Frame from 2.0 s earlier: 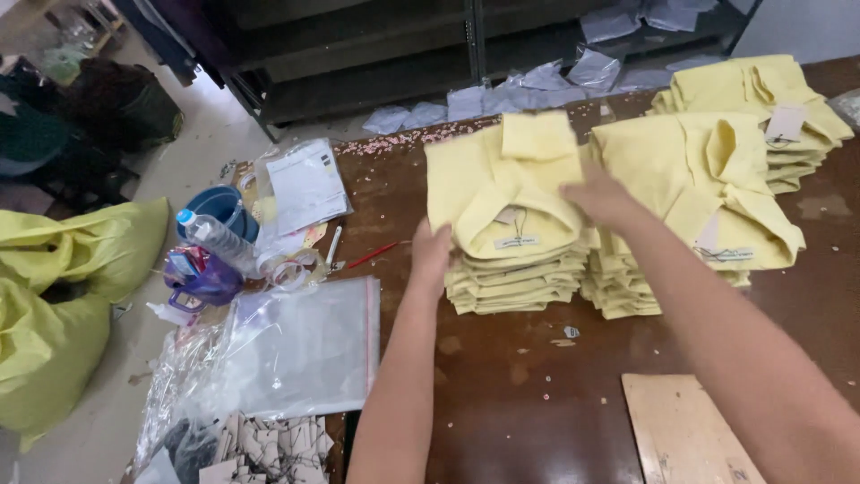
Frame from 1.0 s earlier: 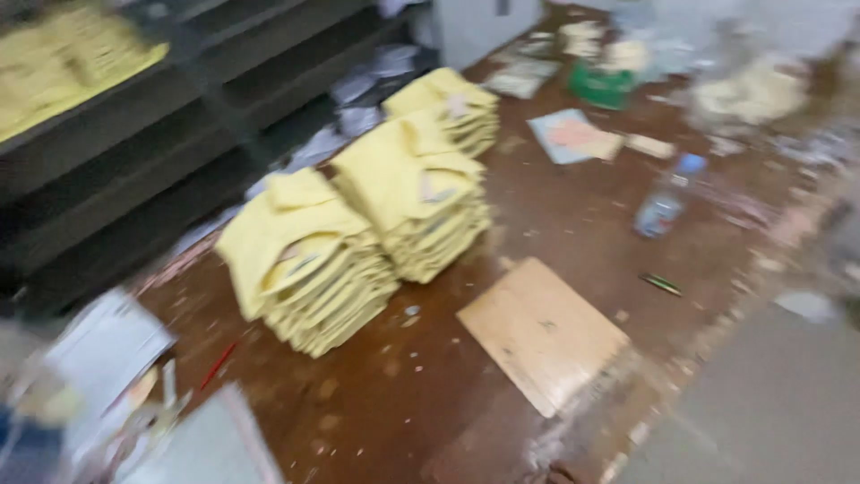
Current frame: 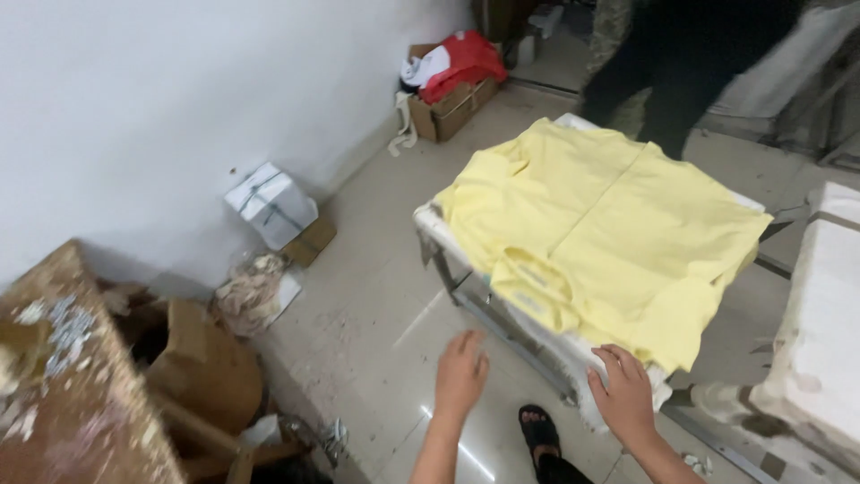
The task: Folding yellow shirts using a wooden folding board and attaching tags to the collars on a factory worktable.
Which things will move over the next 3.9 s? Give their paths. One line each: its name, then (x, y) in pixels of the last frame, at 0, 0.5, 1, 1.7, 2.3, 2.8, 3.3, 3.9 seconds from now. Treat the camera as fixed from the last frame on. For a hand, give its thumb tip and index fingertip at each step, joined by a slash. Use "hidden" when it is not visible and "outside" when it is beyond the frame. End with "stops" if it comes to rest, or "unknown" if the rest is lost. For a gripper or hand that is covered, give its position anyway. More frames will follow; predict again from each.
yellow long-sleeved collared shirt: (605, 235) (601, 227) (604, 227) outside outside outside outside outside
left hand: (484, 356)/(481, 335) (489, 260)/(500, 248) (490, 245)/(488, 246) outside outside outside outside outside
right hand: (589, 373)/(592, 354) (589, 314)/(586, 312) (608, 305)/(612, 298) (427, 458)/(412, 448) outside outside outside outside

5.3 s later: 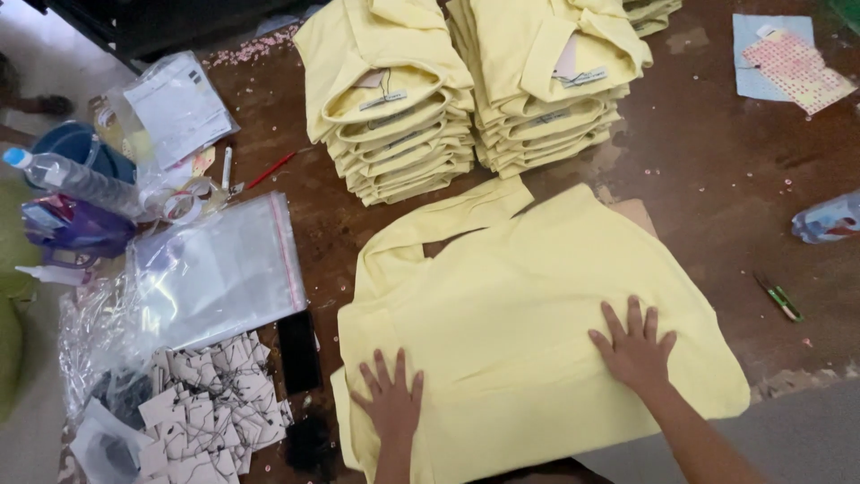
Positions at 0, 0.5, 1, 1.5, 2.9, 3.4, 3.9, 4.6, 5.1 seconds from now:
yellow long-sleeved collared shirt: (524, 336) (520, 328) (520, 330) (533, 336) (545, 334) (543, 334) (546, 353) (540, 330) (537, 339)
wooden folding board: (634, 215) (634, 215) (643, 216) (775, 201) (409, 471) stops
left hand: (420, 376)/(399, 351) (547, 379)/(535, 346) (558, 384)/(545, 348) (537, 377)/(518, 345) outside unknown
right hand: (593, 333)/(605, 302) (675, 297)/(690, 311) (678, 302)/(693, 305) outside/(858, 197) (729, 445)/(732, 452) (618, 418)/(601, 413) (695, 424)/(692, 398) (648, 398)/(659, 366) (582, 415)/(587, 388)

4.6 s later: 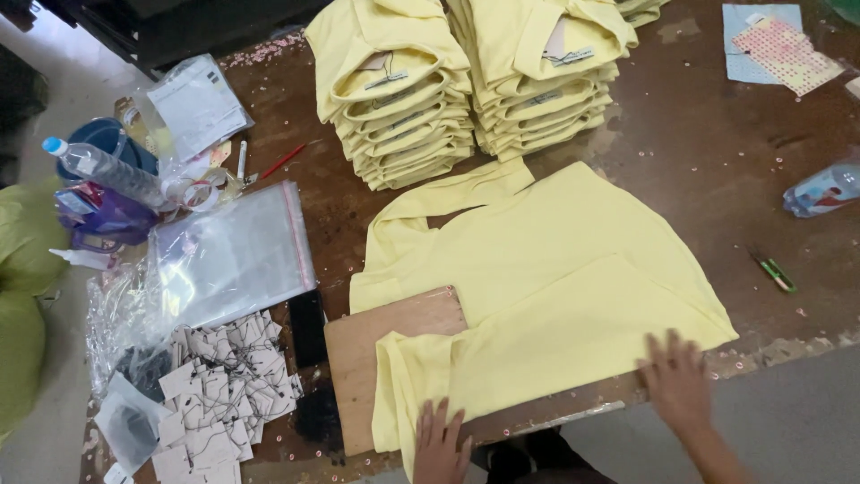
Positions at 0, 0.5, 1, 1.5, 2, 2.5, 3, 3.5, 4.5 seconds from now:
yellow long-sleeved collared shirt: (537, 302) (535, 311) (537, 301) (536, 308) (543, 300) (521, 295) (529, 293) (537, 332) (539, 323)
right hand: (642, 362)/(653, 332) (576, 375)/(582, 352) (496, 462)/(473, 447) (473, 235)/(471, 235) (609, 317)/(595, 297) (575, 204)/(572, 188) (591, 210)/(585, 205) (672, 298)/(658, 291) (520, 369)/(528, 354)

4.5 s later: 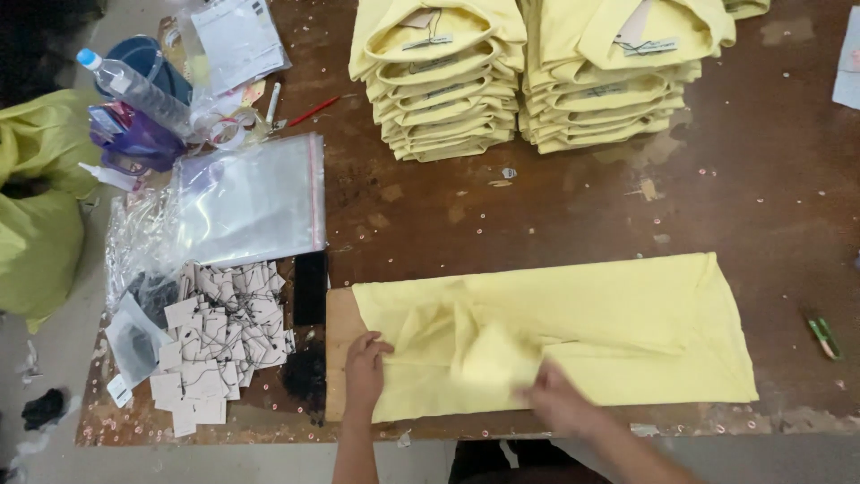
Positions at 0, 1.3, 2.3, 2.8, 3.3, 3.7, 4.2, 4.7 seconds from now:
yellow long-sleeved collared shirt: (544, 339) (534, 341) (538, 342) (495, 349) (457, 347) (407, 355) (400, 354) (454, 341)
wooden folding board: (340, 343) (340, 343) (340, 343) (340, 343) (340, 343) (340, 343) (340, 343) (544, 394)
left hand: (374, 355)/(390, 351) (479, 359)/(477, 328) (700, 394)/(709, 351) (601, 393)/(606, 390) (592, 408)/(566, 388) (373, 422)/(386, 410) (353, 413)/(362, 418) (432, 445)/(434, 430)
right hand: (510, 389)/(523, 373) (495, 298)/(503, 271) (671, 284)/(666, 292) (635, 335)/(614, 326) (561, 336)/(550, 347) (347, 366)/(339, 375) (387, 308)/(396, 293) (498, 297)/(494, 296)

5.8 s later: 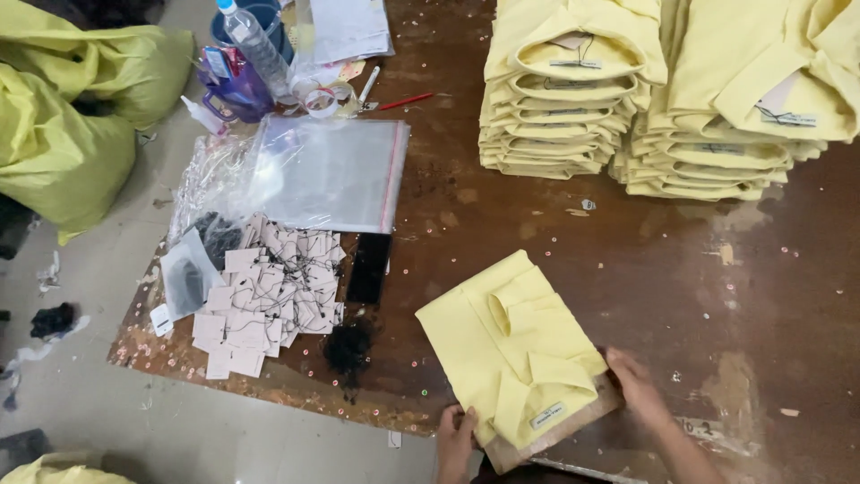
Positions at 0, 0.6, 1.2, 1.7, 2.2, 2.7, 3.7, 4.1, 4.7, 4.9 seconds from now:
yellow long-sleeved collared shirt: (511, 350) (505, 323) (505, 325) (465, 311) (431, 305) (425, 300) (443, 306) (444, 303) (475, 309) (476, 307)
wooden folding board: (564, 430) (596, 412) (709, 339) stops
pale pink hang tag with string: hidden hidden hidden hidden hidden (233, 342) (452, 375) (549, 360) (577, 392) (578, 391)
left hand: (470, 406)/(470, 411) (478, 384)/(481, 392) (467, 387)/(469, 408) (433, 393)/(430, 377) (256, 342)/(239, 338) (244, 334)/(232, 333) (452, 377)/(457, 354) (455, 390)/(455, 368) (513, 368)/(513, 372) (511, 366)/(516, 368)
right hand: (613, 359)/(609, 353) (622, 426)/(628, 423) (653, 394)/(677, 362) (471, 404)/(457, 368) (423, 394)/(418, 354) (421, 390)/(416, 352) (507, 373)/(506, 384) (556, 340)/(562, 354) (522, 379)/(520, 387) (523, 372)/(517, 380)

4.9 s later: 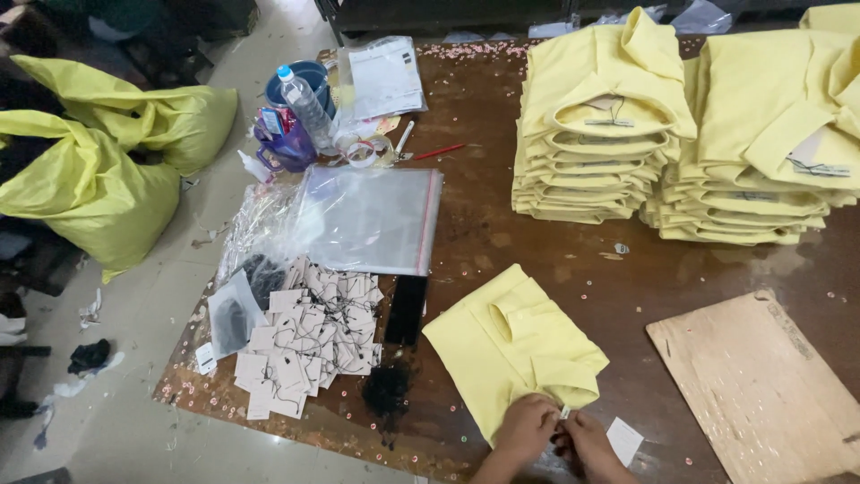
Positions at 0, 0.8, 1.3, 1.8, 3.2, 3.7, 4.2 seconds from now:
pale pink hang tag with string: (623, 440) (574, 454) (583, 450) (575, 449) stops
left hand: (555, 411)/(559, 413) (531, 383)/(534, 386) (548, 403)/(544, 375) (559, 417)/(564, 386) (560, 413)/(565, 386) stops
right hand: (564, 418)/(559, 427) (566, 451)/(569, 444) (575, 431)/(573, 426) (568, 417)/(567, 412) stops

